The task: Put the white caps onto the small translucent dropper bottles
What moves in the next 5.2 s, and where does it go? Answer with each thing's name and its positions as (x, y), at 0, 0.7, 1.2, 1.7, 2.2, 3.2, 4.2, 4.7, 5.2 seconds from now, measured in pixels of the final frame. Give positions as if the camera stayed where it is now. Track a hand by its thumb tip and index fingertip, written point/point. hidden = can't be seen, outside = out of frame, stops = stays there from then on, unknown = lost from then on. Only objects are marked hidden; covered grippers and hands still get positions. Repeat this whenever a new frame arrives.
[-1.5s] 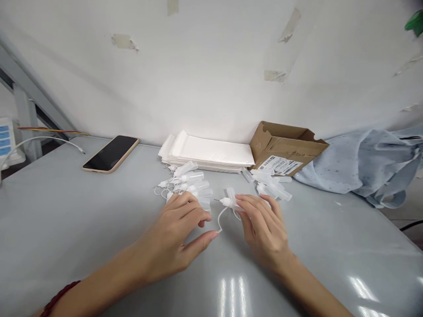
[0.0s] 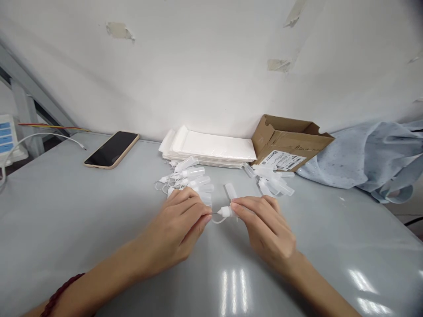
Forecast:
small translucent dropper bottle with white cap: (230, 211) (225, 218) (230, 216) (226, 220) (231, 210) (200, 171) (199, 178) stops
small translucent dropper bottle with white cap: (231, 192) (231, 192) (231, 192) (231, 192) (231, 192) (231, 192) (233, 210) (229, 212) (229, 212)
left hand: (206, 216)/(213, 220) (207, 218)/(210, 229) (207, 218)/(214, 222) (208, 221)/(215, 227) (206, 210)/(209, 210) (183, 181)/(185, 185) (203, 209)/(210, 206) (205, 210)/(209, 217) (206, 213)/(212, 220)
right hand: (249, 213)/(233, 210) (241, 222)/(226, 218) (244, 217)/(228, 214) (239, 223)/(225, 219) (244, 210)/(233, 207) (252, 202)/(236, 188) (244, 210)/(226, 203) (240, 214)/(222, 206) (241, 215)/(223, 205)

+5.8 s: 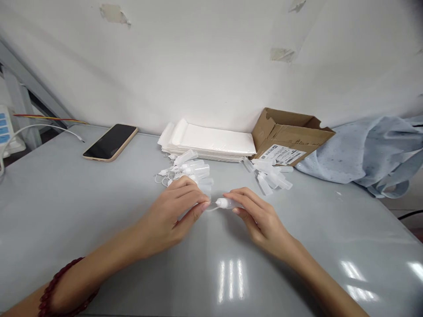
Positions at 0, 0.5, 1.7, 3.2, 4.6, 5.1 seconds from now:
small translucent dropper bottle with white cap: (227, 203) (227, 204) (228, 205) (229, 206) (200, 180) (201, 181)
small translucent dropper bottle with white cap: (264, 184) (264, 184) (264, 184) (264, 184) (264, 181) (256, 190)
left hand: (205, 205)/(211, 212) (205, 205)/(210, 213) (203, 204)/(206, 216) (204, 207)/(212, 213) (185, 178)/(184, 184) (187, 181)/(190, 185)
right hand: (239, 208)/(222, 198) (240, 209)/(223, 197) (241, 211)/(224, 199) (246, 212)/(227, 199) (264, 184)/(265, 183) (253, 191)/(254, 196)

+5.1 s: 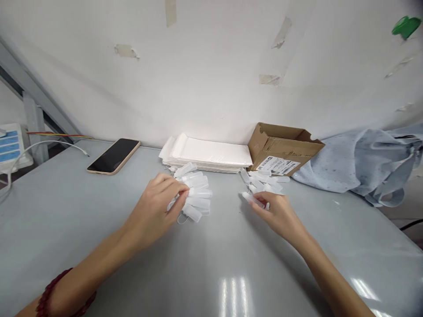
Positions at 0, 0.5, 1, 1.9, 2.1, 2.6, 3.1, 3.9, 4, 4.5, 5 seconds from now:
small translucent dropper bottle with white cap: (254, 201) (238, 215) (229, 221) (229, 226) (228, 230) (232, 224) (233, 234) (228, 226) (227, 227) (191, 183) (194, 187)
left hand: (187, 193)/(190, 196) (201, 211)/(208, 203) (202, 213)/(213, 218) (202, 223)/(211, 233) (201, 227)/(210, 239) (204, 223)/(211, 227) (204, 234)/(217, 239) (204, 228)/(211, 235) (204, 228)/(213, 235) (172, 187)/(172, 196) (177, 188)/(180, 188)
right hand: (251, 202)/(253, 207) (243, 215)/(231, 216) (234, 219)/(224, 226) (230, 226)/(219, 227) (228, 229)/(219, 232) (236, 225)/(224, 226) (237, 238)/(223, 234) (233, 231)/(220, 223) (232, 231)/(220, 224) (245, 203)/(243, 188) (256, 194)/(255, 189)

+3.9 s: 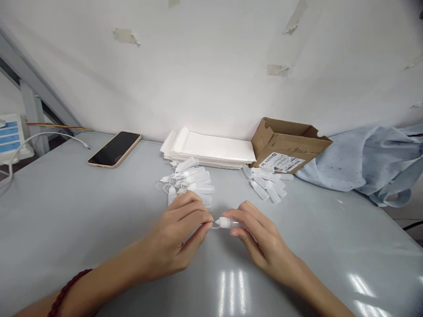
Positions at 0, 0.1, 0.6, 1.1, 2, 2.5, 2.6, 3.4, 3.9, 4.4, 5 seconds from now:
small translucent dropper bottle with white cap: (230, 223) (230, 224) (194, 177) (196, 182) hidden hidden hidden hidden hidden hidden hidden
small translucent dropper bottle with white cap: (260, 190) (260, 190) (260, 190) (260, 189) (241, 204) (229, 216) (228, 216) (228, 219) (229, 219) (226, 222) (229, 219)
left hand: (205, 224)/(213, 231) (206, 224)/(214, 231) (173, 182)/(173, 191) (178, 183)/(181, 183) (197, 200)/(202, 196) (202, 206)/(210, 212) (203, 209)/(212, 216) (204, 210)/(212, 217) (202, 215)/(210, 223) (203, 217)/(211, 227) (205, 216)/(214, 223)
right hand: (234, 228)/(222, 220) (234, 228)/(221, 220) (247, 200)/(245, 185) (258, 191)/(257, 186) (248, 207)/(237, 198) (237, 217)/(225, 214) (237, 217)/(224, 215) (236, 219)/(223, 216) (235, 220)/(223, 221) (232, 224)/(218, 219) (235, 221)/(220, 216)

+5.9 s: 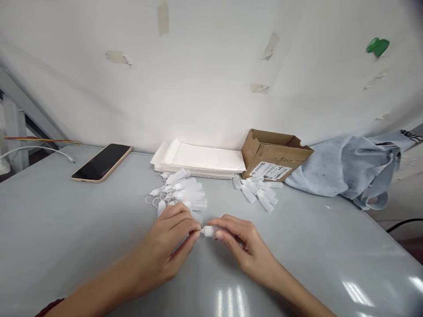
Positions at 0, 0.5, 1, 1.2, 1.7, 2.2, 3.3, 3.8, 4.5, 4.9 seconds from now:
small translucent dropper bottle with white cap: (213, 232) (184, 175) stops
small translucent dropper bottle with white cap: (237, 182) (237, 182) (237, 180) (248, 187) (225, 210) (220, 216) (219, 223) (221, 229) stops
left hand: (194, 231)/(202, 238) (169, 187)/(172, 188) (167, 184)/(170, 181) (169, 189)/(173, 183) (193, 215)/(195, 208) (189, 216)/(195, 222) (193, 220)/(199, 229) (195, 226)/(201, 237) (195, 227)/(205, 231) (194, 228)/(203, 234)
right hand: (216, 232)/(203, 230) (237, 182)/(238, 180) (239, 182)/(240, 183) (247, 186)/(246, 187) (233, 216)/(227, 210) (233, 219)/(224, 212) (232, 220)/(220, 220) (232, 223)/(219, 232) (231, 229)/(217, 226) (229, 234)/(217, 226)

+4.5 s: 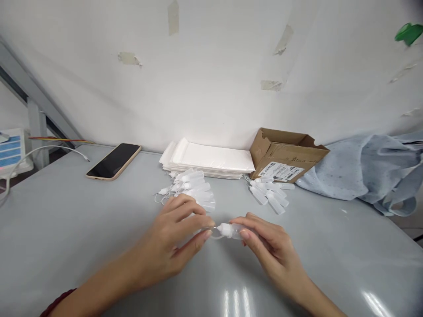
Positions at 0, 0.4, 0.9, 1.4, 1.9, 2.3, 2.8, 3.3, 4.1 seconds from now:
small translucent dropper bottle with white cap: (232, 231) (230, 232) (226, 232) (191, 178) (213, 185) stops
small translucent dropper bottle with white cap: (258, 195) (258, 195) (258, 195) (257, 194) (257, 196) (244, 213) (234, 227) (232, 231) (229, 235)
left hand: (204, 228)/(213, 232) (203, 228)/(212, 236) (201, 225)/(211, 231) (179, 190)/(181, 186) (194, 216)/(203, 215) (200, 219)/(208, 215) (200, 216)/(206, 216) (200, 214)/(204, 221) (205, 224)/(214, 232)
right hand: (240, 231)/(225, 228) (239, 236)/(226, 227) (232, 236)/(222, 222) (251, 202)/(248, 194) (257, 200)/(252, 197) (247, 210)/(241, 207) (239, 227)/(231, 222) (238, 230)/(228, 227) (236, 234)/(225, 230)

